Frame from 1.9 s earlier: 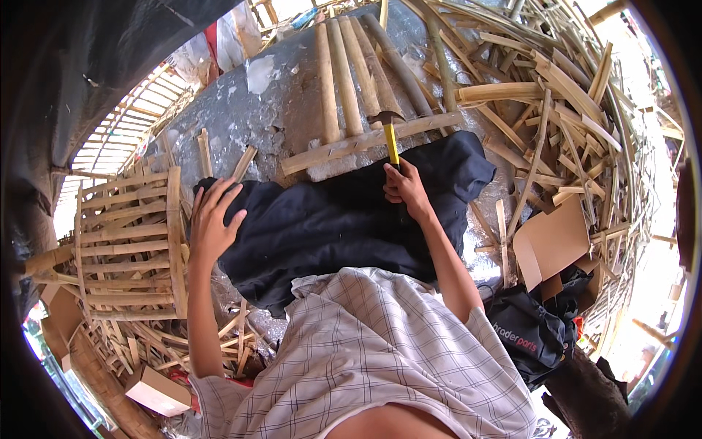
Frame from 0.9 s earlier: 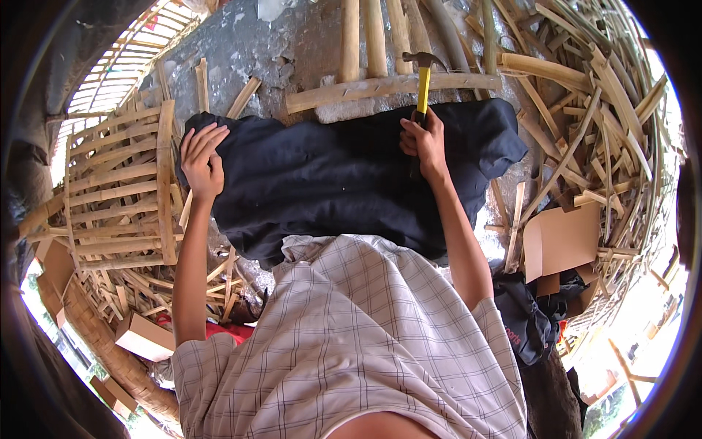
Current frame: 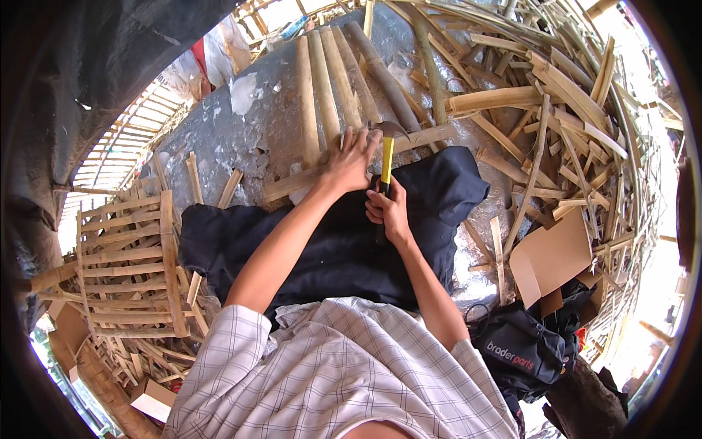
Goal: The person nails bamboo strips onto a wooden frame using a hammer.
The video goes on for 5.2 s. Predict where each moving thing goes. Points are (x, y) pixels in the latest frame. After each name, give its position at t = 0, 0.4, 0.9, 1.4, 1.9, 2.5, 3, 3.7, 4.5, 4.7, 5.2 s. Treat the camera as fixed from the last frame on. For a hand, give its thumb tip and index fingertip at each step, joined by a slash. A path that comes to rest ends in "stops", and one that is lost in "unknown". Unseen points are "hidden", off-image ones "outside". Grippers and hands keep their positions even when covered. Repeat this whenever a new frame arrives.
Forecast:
yellow-handled claw hammer: (386, 168) (386, 169) (405, 165) (409, 160) (403, 147) (431, 121) (425, 121) (400, 119) (373, 138) (375, 135) (376, 131)
slatted bamboo frame: (346, 104) (350, 104) (361, 64) (248, 31) (267, 111) (279, 113) (266, 115) (242, 140) (237, 156) (234, 154) (232, 151)
left hand: (364, 171)/(374, 134) (367, 160)/(378, 130) (357, 109)/(365, 73) (221, 63)/(223, 41) (273, 149)/(268, 125) (277, 180)/(282, 178) (243, 144)/(230, 136) (218, 174)/(203, 169) (234, 160)/(224, 148) (289, 146)/(275, 131) (301, 144)/(278, 123)
right hand: (368, 191)/(379, 190) (367, 192)/(379, 189) (383, 194)/(393, 191) (386, 189)/(396, 188) (393, 160)/(389, 161) (412, 134)/(419, 137) (408, 135)/(413, 136) (385, 135)/(393, 137) (360, 157)/(370, 153) (364, 157)/(374, 152) (373, 157)/(380, 153)

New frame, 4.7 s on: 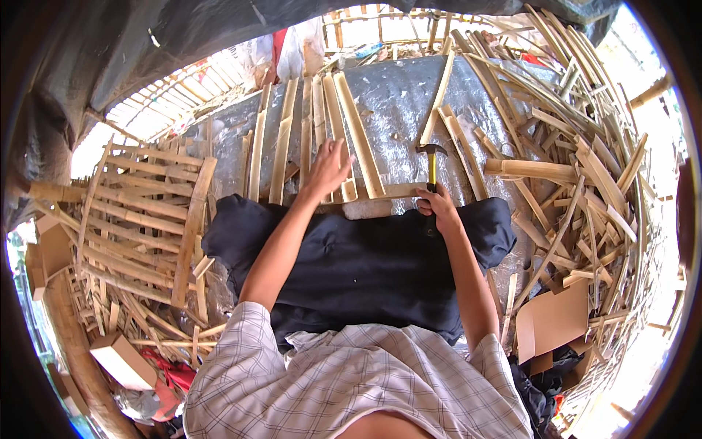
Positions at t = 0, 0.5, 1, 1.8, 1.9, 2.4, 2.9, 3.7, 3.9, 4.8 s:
yellow-handled claw hammer: (432, 173) (436, 170) (438, 170) (436, 168) (435, 166) (435, 159) (432, 163) (433, 162) (432, 162) (428, 165)
left hand: (350, 159)/(340, 140) (361, 160)/(344, 134) (363, 160)/(354, 131) (367, 157)/(359, 134) (365, 155)/(355, 131) (362, 152)/(358, 131) (363, 156)/(361, 136) (334, 154)/(329, 128) (335, 156)/(333, 130) (287, 154)/(266, 145)

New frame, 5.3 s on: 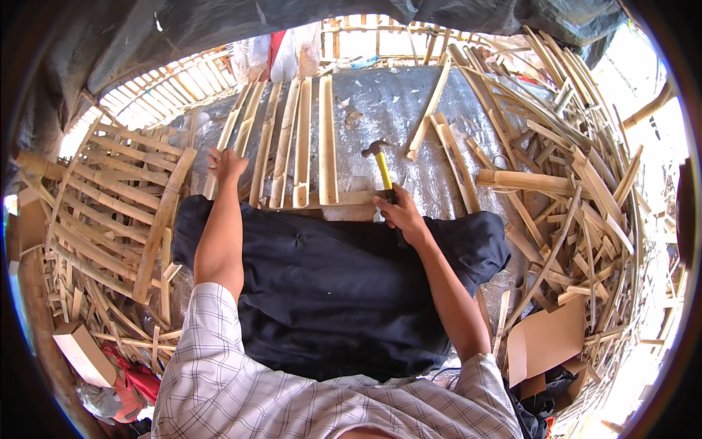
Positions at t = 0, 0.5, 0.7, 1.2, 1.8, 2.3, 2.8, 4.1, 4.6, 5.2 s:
yellow-handled claw hammer: (384, 176) (383, 178) (396, 170) (410, 172) (402, 140) (410, 138) (384, 145) (393, 115) (398, 113) (403, 111)
bamboo strip with a dark end: hidden hidden hidden hidden hidden hidden hidden hidden (591, 191) (592, 132)
left hand: (243, 161)/(228, 152) (246, 156)/(227, 139) (269, 146)/(260, 132) (339, 165)/(335, 156) (327, 153)/(325, 153) (321, 154)/(318, 154) (320, 155)/(318, 154) (592, 150)/(598, 143) (579, 160)/(592, 147) (567, 92)/(575, 95)
right hand: (374, 199)/(383, 199) (367, 198)/(383, 202) (380, 187)/(391, 196) (404, 188)/(404, 191) (381, 161)/(403, 172) (392, 158)/(404, 168) (388, 165)/(389, 163) (387, 150)/(387, 148) (392, 142)/(391, 139) (395, 143)/(392, 143)

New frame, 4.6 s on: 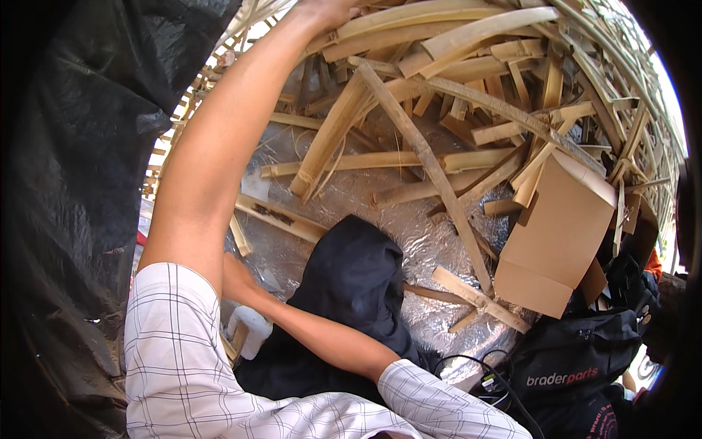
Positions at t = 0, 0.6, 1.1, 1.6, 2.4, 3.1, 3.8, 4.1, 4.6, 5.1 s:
yellow-handled claw hammer: (191, 261) (194, 250) (216, 221) (198, 271) (214, 283) stops
bamboo strip with a dark end: (411, 15) outside (150, 127) (181, 281) (207, 292) stops
left hand: (352, 16)/outside (235, 13)/outside (131, 241)/(135, 231) (230, 336)/(228, 323) (240, 316)/(216, 301) (241, 317)/(216, 300) (236, 311)/(216, 297) (233, 314)/(216, 298) (221, 309)/(208, 302) (222, 320)/(205, 311)
right hand: (214, 280)/(214, 276) (218, 274)/(219, 273) (222, 249)/(232, 253) (209, 301)/(210, 284) (235, 307)/(229, 294) stops

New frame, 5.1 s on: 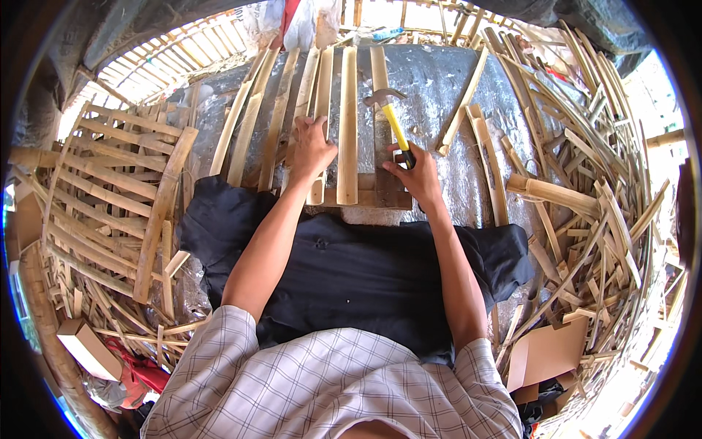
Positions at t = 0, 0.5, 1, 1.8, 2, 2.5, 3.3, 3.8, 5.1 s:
yellow-handled claw hammer: (395, 128) (395, 128) (395, 128) (388, 126) (388, 126) (385, 124) (437, 117) (430, 142) (423, 134)
left hand: (328, 145)/(322, 118) (327, 145)/(326, 118) (330, 136)/(322, 115) (252, 138)/(245, 122) (253, 136)/(244, 123) (251, 125)/(231, 126) (383, 203)/(391, 162) (373, 213)/(393, 177) (385, 190)/(388, 151)
right hand: (386, 164)/(393, 150) (385, 163)/(392, 149) (387, 163)/(393, 148) (381, 163)/(389, 148) (379, 162)/(389, 149) (377, 161)/(385, 147) (429, 146)/(435, 142) (410, 184)/(430, 172) (404, 177)/(418, 163)

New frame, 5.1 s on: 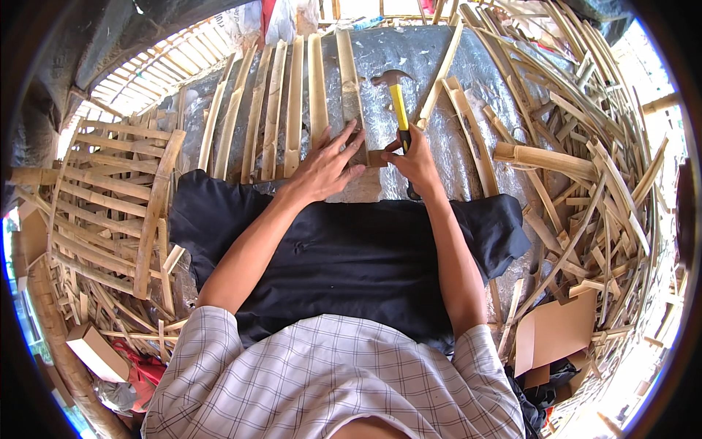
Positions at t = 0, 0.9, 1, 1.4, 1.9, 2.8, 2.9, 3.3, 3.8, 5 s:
yellow-handled claw hammer: (399, 110) (401, 103) (400, 98) (463, 78) (525, 104) (526, 106) (526, 106) (508, 98) (455, 105) (424, 162)
bamboo strip with a dark end: (351, 99) (356, 83) stops
left hand: (364, 168)/(364, 130) (337, 126)/(339, 126) (332, 116)/(343, 114) (421, 109)/(431, 105) (456, 114)/(460, 118) (468, 121)/(474, 118) (466, 118)/(473, 113) (405, 119)/(406, 115) (345, 154)/(344, 150) (365, 155)/(355, 137)
right hand: (384, 154)/(397, 140) (397, 131)/(407, 128) (401, 128)/(403, 118) (456, 110)/(461, 100) (507, 122)/(509, 120) (507, 125)/(508, 121) (507, 124)/(508, 120) (493, 117)/(492, 115) (445, 122)/(444, 124) (426, 195)/(433, 198)

